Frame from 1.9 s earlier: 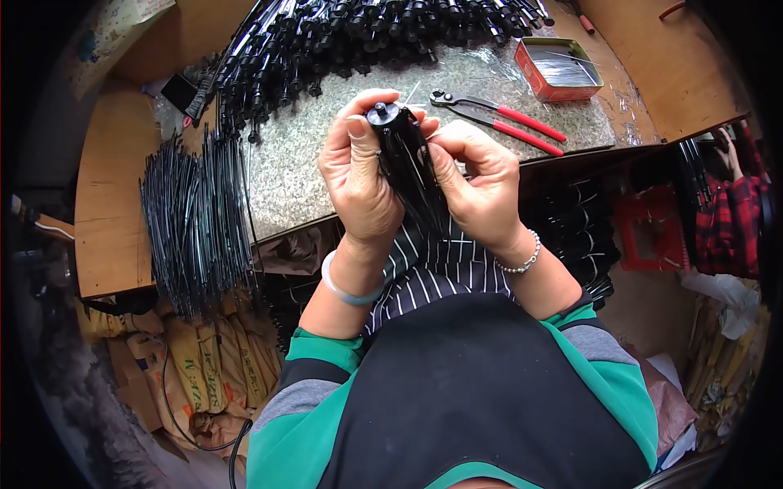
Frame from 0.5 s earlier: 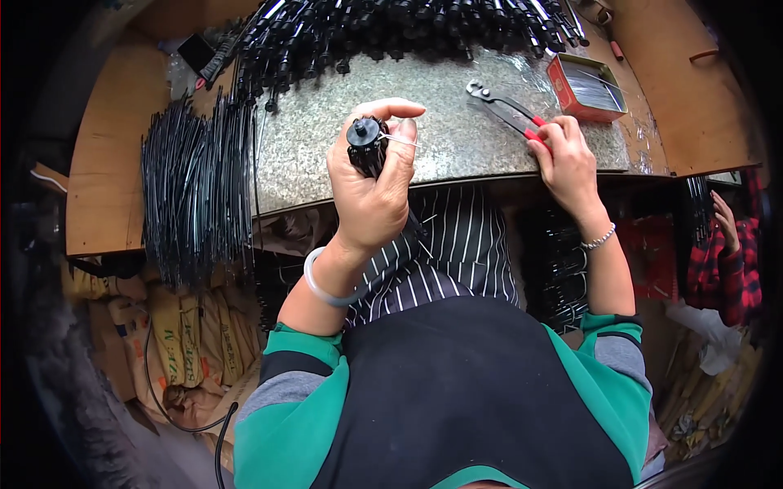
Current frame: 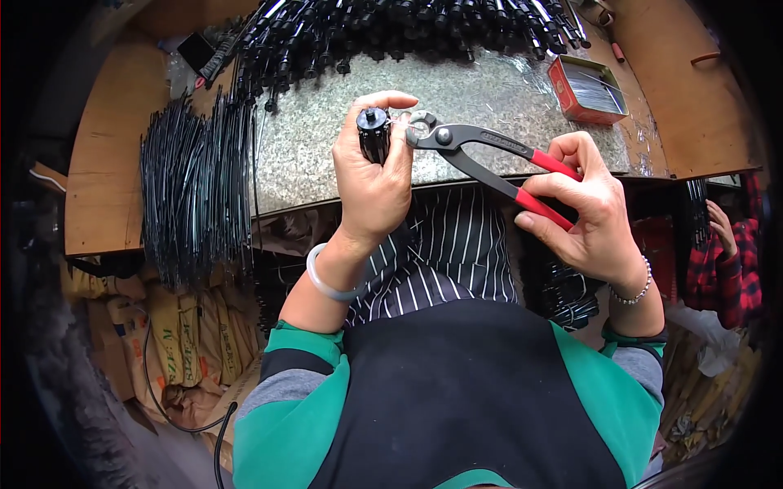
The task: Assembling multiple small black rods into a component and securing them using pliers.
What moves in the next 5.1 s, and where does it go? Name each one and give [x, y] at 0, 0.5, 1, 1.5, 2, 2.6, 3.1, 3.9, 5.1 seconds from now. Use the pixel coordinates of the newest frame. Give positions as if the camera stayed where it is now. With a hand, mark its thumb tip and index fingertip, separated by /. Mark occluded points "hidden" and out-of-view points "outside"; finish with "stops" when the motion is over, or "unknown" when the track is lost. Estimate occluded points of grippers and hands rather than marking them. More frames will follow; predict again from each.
black umbrella frame with shaft: [377, 147] [384, 166] [389, 165] [391, 162] [409, 159] [569, 105] [461, 30] [442, 31] [461, 33]
red-handled pliers: [492, 161] [487, 218] [492, 191] [478, 188] [504, 172] [582, 146] stops
left hand: [407, 120]/[411, 104] [421, 140]/[431, 120] [430, 145]/[436, 130] [433, 146]/[436, 129] [432, 154]/[451, 116] [443, 135]/[486, 147] [469, 61]/[434, 6] [484, 27]/outside [486, 53]/outside
right hand: [529, 225]/[537, 193] [528, 308]/[525, 263] [520, 253]/[520, 190] [517, 235]/[497, 174] [544, 206]/[553, 180] [550, 91]/[523, 46] [436, 132]/[518, 18] [466, 82]/[484, 40] [486, 117]/[493, 81]

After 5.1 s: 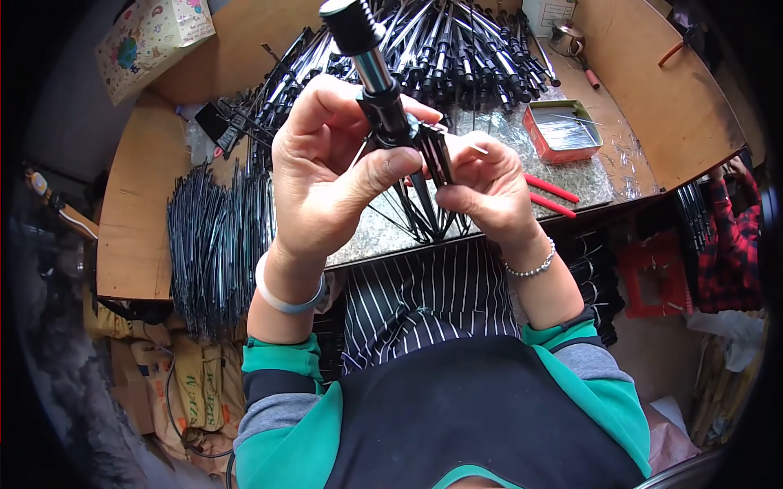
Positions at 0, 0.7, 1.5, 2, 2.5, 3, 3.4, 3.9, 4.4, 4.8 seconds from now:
black umbrella frame with shaft: [401, 134] [405, 139] [411, 128] [407, 130] [442, 136] [421, 141] [416, 136] [420, 127] [405, 125] [355, 166]
left hand: [413, 155]/[369, 109] [427, 157]/[374, 118] [428, 145]/[384, 106] [436, 148]/[384, 99] [189, 411]/[49, 338] [418, 169]/[424, 84] [430, 156]/[429, 92] [418, 129]/[413, 47] [444, 120]/[422, 62] [404, 152]/[367, 91]
right hand: [439, 193]/[441, 162] [436, 188]/[439, 150] [439, 170]/[437, 126] [428, 180]/[438, 128] [448, 159]/[436, 100] [434, 175]/[403, 140] [438, 182]/[437, 159] [428, 179]/[434, 161] [427, 184]/[444, 158] [429, 249]/[431, 199]

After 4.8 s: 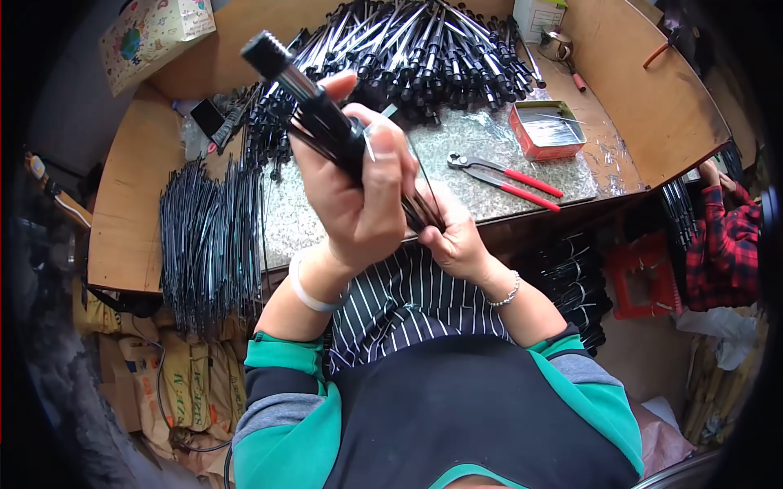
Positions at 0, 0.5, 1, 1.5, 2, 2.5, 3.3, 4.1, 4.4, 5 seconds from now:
black umbrella frame with shaft: [346, 149] [404, 223] [339, 218] [345, 205] [340, 215] [351, 214] [361, 214] [316, 213] [616, 134] [614, 167]
red-handled pliers: [504, 178] [504, 178] [491, 172] [442, 224] [449, 259] [447, 246] [452, 236] [509, 173] stops
left hand: [392, 129]/[361, 76] [434, 235]/[431, 210] [391, 204]/[402, 183] [389, 194]/[399, 176] [399, 210]/[406, 184] [403, 214]/[411, 188] [401, 219]/[417, 202] [363, 141]/[360, 124] [266, 213]/[231, 201] [243, 210]/[236, 205]
right hand: [415, 233]/[418, 188] [410, 265]/[430, 216] [516, 183]/[525, 177] [485, 268]/[490, 255] [482, 312]/[479, 287] [476, 286]/[466, 243] [477, 258]/[469, 240] [473, 256]/[467, 225] [631, 177]/[643, 160] [583, 176]/[591, 155]

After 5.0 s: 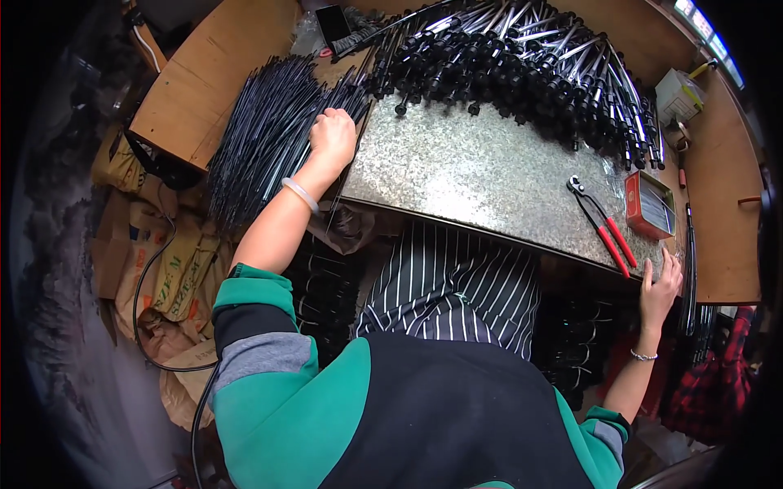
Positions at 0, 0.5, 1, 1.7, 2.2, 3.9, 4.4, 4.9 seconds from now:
bunch of thin black umbrella ribs: [333, 104] [324, 122] [372, 25] [609, 149] [516, 236] [516, 103] [514, 160] [523, 155]
left hand: [339, 126]/[333, 118] [332, 90]/[317, 94] [388, 57]/[375, 50] [534, 209]/[533, 187] [491, 305]/[487, 332] outside [527, 93]/[514, 48] [546, 101]/[529, 57]
right hand: [654, 261]/[668, 248] [629, 248]/[645, 234] [546, 204]/[576, 159] [598, 123]/[580, 147] [565, 221]/[589, 194] [556, 284]/[560, 257] [574, 313]/[570, 302] [564, 322]/[548, 309]

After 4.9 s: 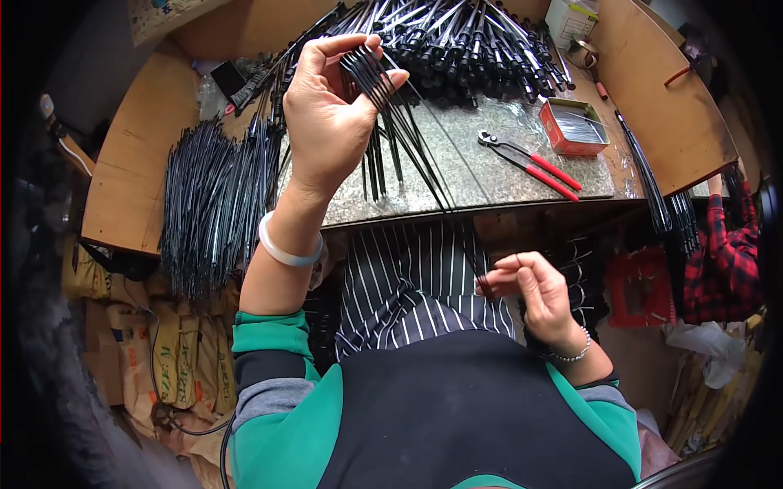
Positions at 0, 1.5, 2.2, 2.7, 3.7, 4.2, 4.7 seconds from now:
bunch of thin black umbrella ribs: [401, 132] [437, 140] [439, 147] [443, 142] [481, 112] [454, 133] [459, 180]
left hand: [400, 73]/[369, 43] [402, 89]/[384, 48] [406, 101]/[388, 54] [403, 97]/[384, 60] [487, 137]/[407, 33] [430, 60]/[456, 68] [459, 162]/[467, 154]
right hand: [520, 270]/[500, 265] [494, 213]/[473, 211] [493, 208]/[471, 208] [492, 209]/[471, 204] [539, 185]/[498, 161] [518, 244]/[502, 243] [497, 217]/[497, 211]

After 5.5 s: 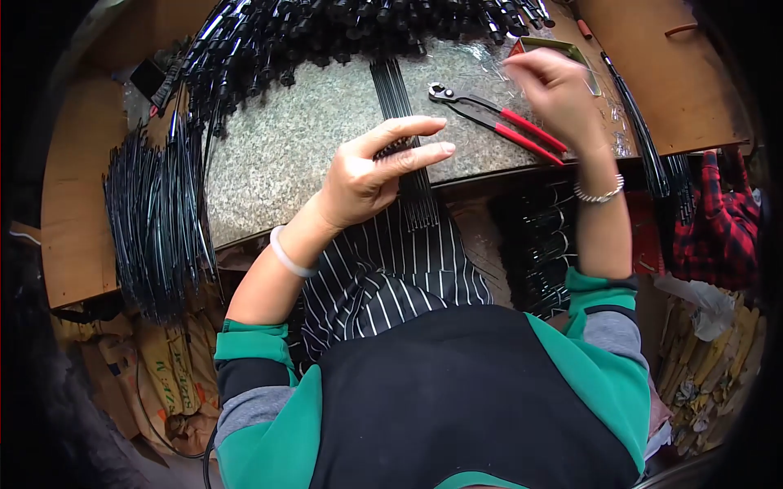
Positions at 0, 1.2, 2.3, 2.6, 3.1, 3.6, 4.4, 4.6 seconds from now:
bunch of thin black umbrella ribs: [404, 144] hidden [411, 150] [412, 150] stops
short silver wire: [504, 64] [449, 146] [424, 154] [424, 155] [423, 157] [419, 158] [415, 166] [410, 169]
right hand: [503, 81]/[500, 74] [481, 156]/[471, 139] [471, 166]/[438, 149] [471, 170]/[437, 150] [467, 173]/[435, 149] [464, 177]/[438, 154] [456, 175]/[429, 154] [455, 177]/[423, 155]

